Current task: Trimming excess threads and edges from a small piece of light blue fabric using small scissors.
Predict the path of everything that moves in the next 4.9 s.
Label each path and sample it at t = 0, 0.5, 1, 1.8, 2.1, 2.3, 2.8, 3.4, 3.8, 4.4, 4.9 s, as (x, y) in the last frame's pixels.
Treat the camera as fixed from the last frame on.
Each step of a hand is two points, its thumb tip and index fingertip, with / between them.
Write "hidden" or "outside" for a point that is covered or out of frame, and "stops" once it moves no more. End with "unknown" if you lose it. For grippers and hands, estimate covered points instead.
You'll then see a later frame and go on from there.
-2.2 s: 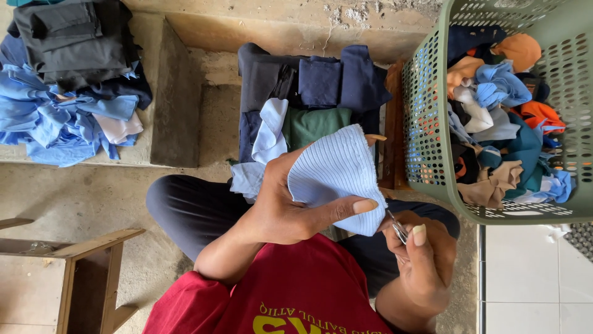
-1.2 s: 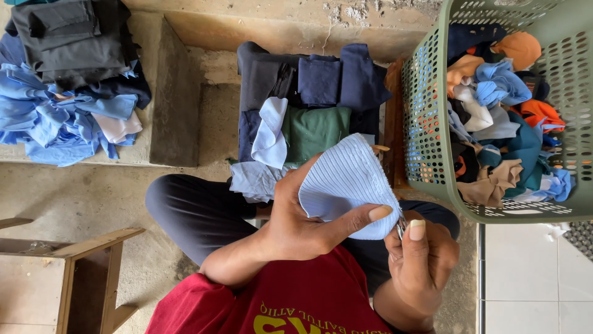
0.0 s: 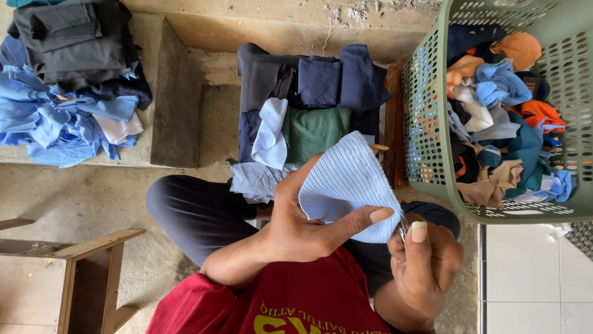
light blue ribbed fabric piece: (351, 185) (352, 184) (355, 184) (357, 185) (358, 185) (358, 185) (359, 182) (364, 182) (365, 183) (369, 184) (373, 185)
small metal scissors: (404, 225) (404, 225) (406, 223) (407, 223) (407, 222) (407, 221) (408, 221) (409, 218) (410, 218) stops
left hand: (381, 215)/(368, 169) (383, 216)/(369, 162) (385, 215)/(370, 157) (387, 216)/(374, 174) (387, 217)/(377, 164) (388, 217)/(376, 170) (389, 215)/(378, 164) (391, 216)/(380, 170) (392, 218)/(379, 177) (393, 220)/(379, 178) (397, 222)/(383, 177)
right hand: (414, 225)/(410, 261) (419, 225)/(408, 260) (420, 223)/(402, 256) (420, 222)/(404, 258) (421, 222)/(405, 257) (422, 221)/(407, 258) (422, 223)/(406, 254) (425, 220)/(399, 248) stops

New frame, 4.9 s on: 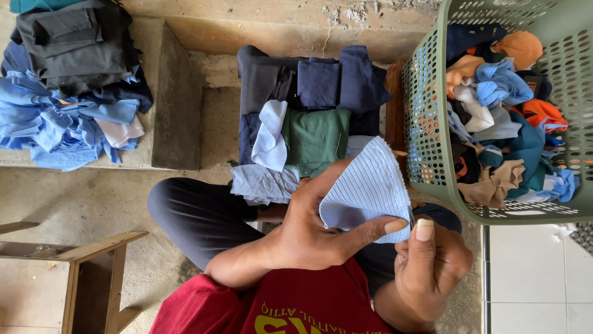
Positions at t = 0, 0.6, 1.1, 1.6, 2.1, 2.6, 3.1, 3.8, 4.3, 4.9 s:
light blue ribbed fabric piece: (369, 188) (370, 188) (367, 186) (355, 189) (350, 185) (353, 189) (358, 193) (369, 193) stops
small metal scissors: (412, 222) (414, 229) (415, 222) (426, 242) (410, 232) (401, 229) (402, 233) (408, 230) stops
left hand: (393, 226)/(379, 181) (394, 223)/(381, 180) (393, 220)/(378, 186) (372, 209)/(364, 178) (370, 210)/(364, 172) (373, 217)/(358, 166) (374, 222)/(361, 165) (389, 221)/(369, 163) stops
right hand: (427, 226)/(399, 252) (427, 229)/(408, 255) (412, 231)/(404, 252) (386, 232)/(420, 259) (411, 248)/(411, 250) (417, 232)/(408, 258) (417, 234)/(404, 261) (421, 229)/(401, 256) (421, 233)/(415, 264) (424, 230)/(409, 262)

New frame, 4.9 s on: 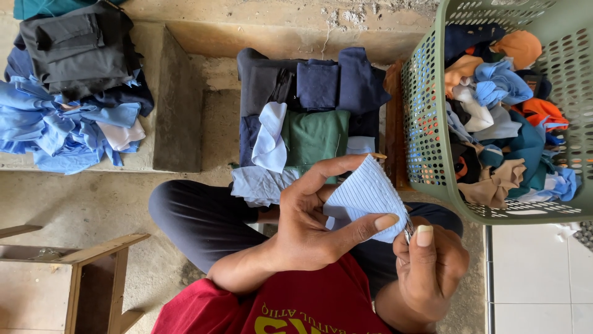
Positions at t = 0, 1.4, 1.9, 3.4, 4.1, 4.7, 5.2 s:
light blue ribbed fabric piece: (367, 197) (367, 200) (366, 201) (374, 205) (362, 212) (355, 205) (364, 203)
small metal scissors: (409, 230) (408, 232) (410, 237) (411, 227) (421, 252) (396, 237) (401, 229)
left hand: (387, 222)/(366, 163) (386, 228)/(365, 165) (385, 227)/(366, 169) (389, 229)/(375, 181) (378, 222)/(381, 210) (366, 214)/(366, 197) (377, 215)/(378, 193)
right hand: (422, 229)/(408, 261) (423, 232)/(401, 261) (421, 236)/(407, 266) (424, 227)/(400, 258) (385, 235)/(404, 261) (415, 235)/(404, 270) (409, 230)/(420, 232)

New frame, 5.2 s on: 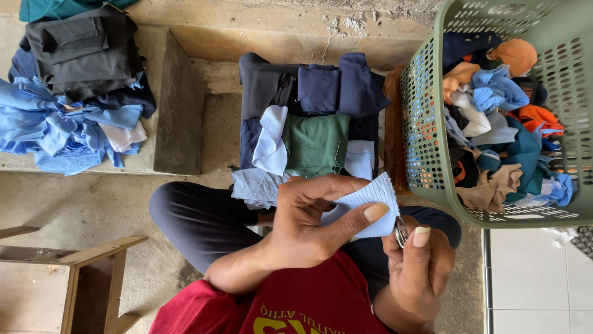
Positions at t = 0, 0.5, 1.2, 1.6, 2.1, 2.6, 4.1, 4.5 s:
light blue ribbed fabric piece: (365, 202) (379, 202) (380, 204) (383, 207) (383, 210) stops
small metal scissors: (400, 231) (406, 234) (408, 236) stops
left hand: (378, 215)/(379, 193) (392, 214)/(393, 197) (393, 217)/(394, 196) (397, 220)/(397, 200) (395, 222)/(396, 202) (393, 222)/(393, 203) (394, 224)/(394, 194) (393, 223)/(393, 192)
right hand: (408, 232)/(420, 233) (421, 225)/(407, 254) (416, 225)/(419, 237) (427, 229)/(407, 265) (427, 231)/(411, 257) (427, 231)/(403, 263) (427, 228)/(406, 265) (417, 231)/(432, 235)

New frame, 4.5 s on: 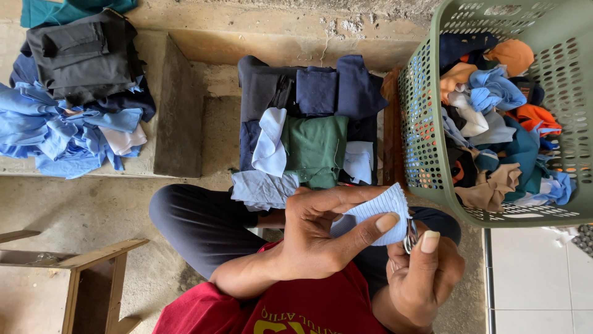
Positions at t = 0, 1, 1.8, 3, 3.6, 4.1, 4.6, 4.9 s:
light blue ribbed fabric piece: (375, 212) (377, 207) (378, 209) (371, 208) (364, 208) (367, 210) (364, 210) (361, 213)
left hand: (389, 221)/(389, 191) (390, 218)/(387, 187) (389, 218)/(386, 188) (384, 217)/(382, 188) (377, 214)/(373, 184) (381, 217)/(378, 187) (378, 215)/(376, 188) (376, 210)/(377, 195)
right hand: (415, 230)/(429, 234) (425, 228)/(404, 265) (424, 231)/(407, 269) (426, 228)/(399, 254) (421, 233)/(391, 252) (423, 234)/(393, 252) (420, 233)/(392, 253) (417, 232)/(388, 251)

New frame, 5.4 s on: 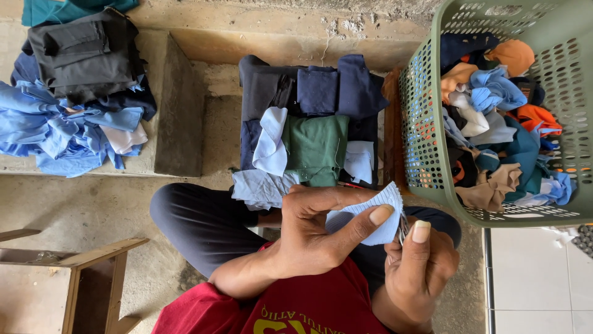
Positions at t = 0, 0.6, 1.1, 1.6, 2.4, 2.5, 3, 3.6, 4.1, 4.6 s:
right hand: (421, 226)/(398, 247) (423, 223)/(394, 252) (425, 226)/(395, 255) (420, 227)/(391, 251) (422, 226)/(394, 257) (421, 225)/(398, 261) (422, 226)/(395, 263) (424, 227)/(398, 255) (420, 224)/(390, 255) (423, 224)/(392, 256)

